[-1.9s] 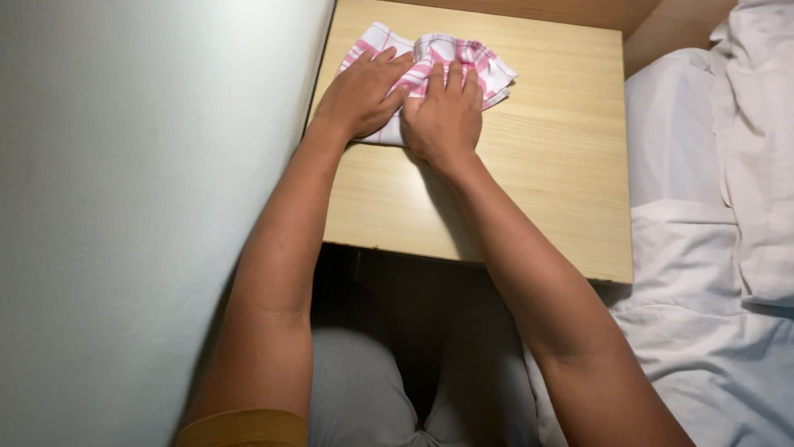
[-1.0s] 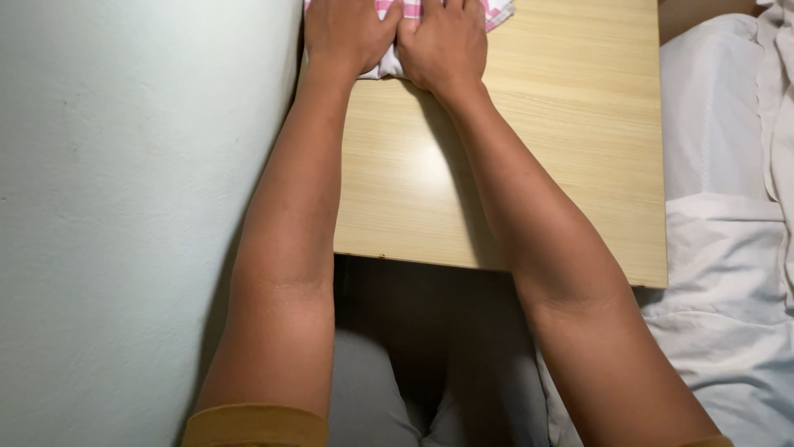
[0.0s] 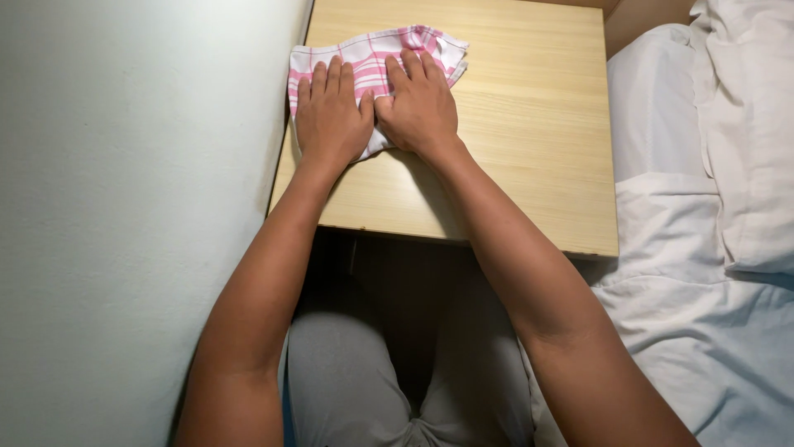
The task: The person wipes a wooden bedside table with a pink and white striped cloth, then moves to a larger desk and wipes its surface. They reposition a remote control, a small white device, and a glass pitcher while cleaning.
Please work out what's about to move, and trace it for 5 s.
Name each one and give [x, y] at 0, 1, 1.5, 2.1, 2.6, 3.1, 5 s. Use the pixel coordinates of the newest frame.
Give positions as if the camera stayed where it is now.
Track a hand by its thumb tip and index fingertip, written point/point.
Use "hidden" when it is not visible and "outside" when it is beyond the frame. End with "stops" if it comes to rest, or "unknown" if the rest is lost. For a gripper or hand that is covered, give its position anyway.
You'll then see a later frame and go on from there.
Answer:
pink and white striped cloth: [371, 81] [380, 47] [384, 35] [382, 36] [380, 60] [374, 65] [382, 35]
right hand: [381, 94]/[392, 55] [390, 44]/[400, 18] unknown

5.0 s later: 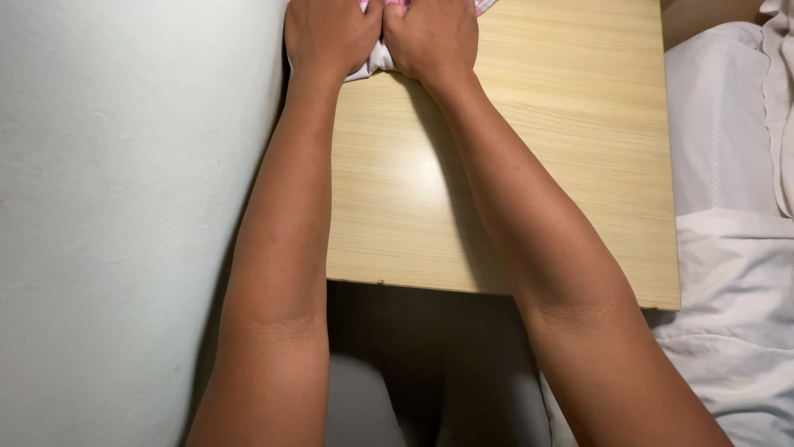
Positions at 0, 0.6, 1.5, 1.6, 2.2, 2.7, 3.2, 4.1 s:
pink and white striped cloth: [382, 22] [389, 46] [393, 113] [393, 118] [402, 101] [411, 61] [406, 29] [401, 73]
left hand: outside/[359, 3] [382, 52]/[355, 14] [387, 125]/[360, 79] [387, 128]/[363, 84] [402, 110]/[379, 66] [408, 65]/[387, 27] [404, 30]/outside [393, 79]/[373, 42]
right hand: [396, 6]/[409, 15] [402, 62]/[419, 16] [405, 135]/[422, 83] [408, 138]/[424, 87] [413, 122]/[435, 75] [417, 81]/[443, 37] [414, 46]/[437, 4] [407, 92]/[431, 45]

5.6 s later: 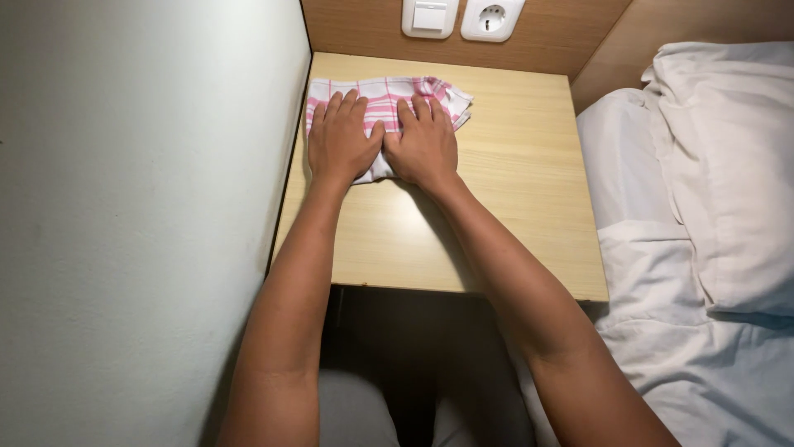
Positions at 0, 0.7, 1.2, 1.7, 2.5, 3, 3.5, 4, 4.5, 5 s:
pink and white striped cloth: [382, 119] [375, 141] [362, 198] [349, 197] [344, 148] [331, 215] [368, 199] [399, 135] [403, 125] [404, 199]
left hand: [379, 126]/[360, 101] [369, 147]/[349, 122] [364, 213]/[338, 183] [351, 213]/[324, 183] [343, 160]/[319, 136] [336, 233]/[309, 203] [369, 212]/[347, 179] [398, 146]/[379, 118] [399, 133]/[380, 106] [405, 210]/[385, 174]
right hand: [390, 131]/[403, 100] [379, 151]/[392, 119] [380, 213]/[377, 172] [364, 212]/[363, 170] [353, 162]/[356, 126] [350, 231]/[345, 187] [384, 216]/[386, 176] [409, 149]/[417, 115] [411, 137]/[422, 106] [417, 216]/[424, 174]

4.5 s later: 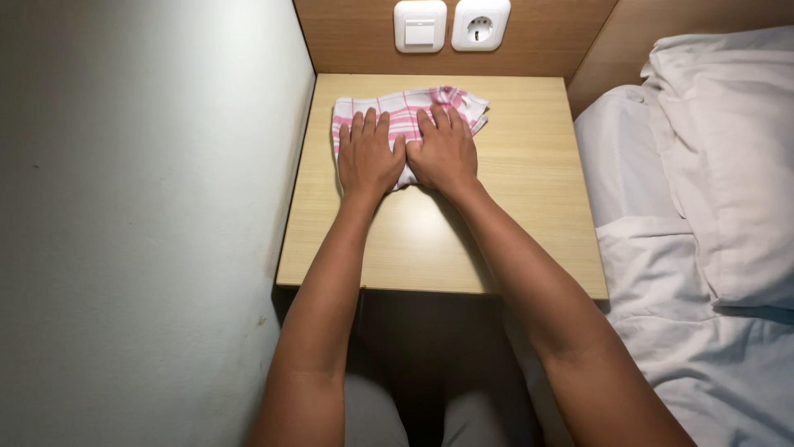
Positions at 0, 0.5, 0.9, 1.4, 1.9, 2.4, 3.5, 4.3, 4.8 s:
pink and white striped cloth: [403, 129] [405, 200] [407, 212] [426, 186] [424, 142] [426, 156] [492, 142] [499, 136] [484, 199]
left hand: [400, 137]/[381, 112] [407, 211]/[386, 177] [410, 227]/[387, 192] [426, 196]/[407, 162] [423, 148]/[405, 120] [426, 163]/[408, 130] [489, 149]/[475, 117] [496, 146]/[486, 116] [479, 210]/[467, 175]
right hand: [412, 140]/[422, 109] [418, 216]/[424, 175] [422, 229]/[425, 189] [437, 204]/[444, 163] [432, 153]/[443, 121] [433, 171]/[447, 138] [497, 158]/[515, 128] [504, 155]/[521, 124] [489, 221]/[506, 184]

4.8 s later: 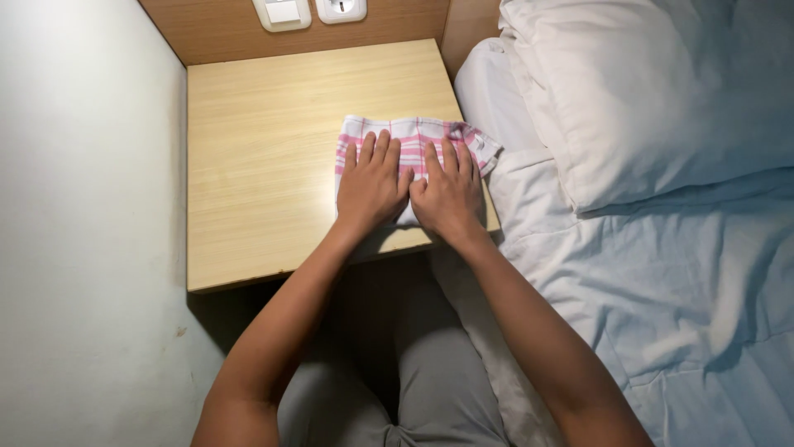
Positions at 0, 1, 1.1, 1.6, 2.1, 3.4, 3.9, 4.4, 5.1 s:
pink and white striped cloth: [413, 160] [411, 106] [411, 98] [405, 83] [399, 94] [611, 286] outside outside outside
left hand: [411, 171]/[393, 141] [409, 112]/[390, 86] [408, 102]/[387, 76] [402, 86]/[383, 67] [396, 96]/[384, 84] [549, 322]/[559, 263] [718, 371]/[729, 309] outside outside
right hand: [421, 179]/[430, 142] [418, 117]/[427, 87] [418, 107]/[426, 79] [416, 91]/[420, 65] [412, 99]/[409, 75] [646, 305]/[632, 235] outside outside outside

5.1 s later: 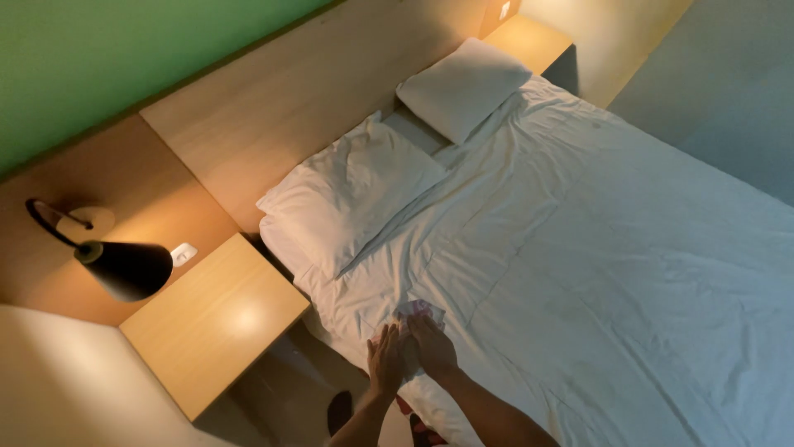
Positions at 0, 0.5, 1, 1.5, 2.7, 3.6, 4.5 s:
pink and white striped cloth: [409, 327] [423, 361] [447, 420] [504, 443] outside outside outside
left hand: [397, 345]/[396, 327] [413, 385]/[413, 364] [441, 446]/[438, 425] outside/[482, 445] outside outside outside
right hand: [415, 339]/[409, 319] [433, 372]/[423, 353] [458, 440]/[449, 415] outside/[508, 440] outside outside outside

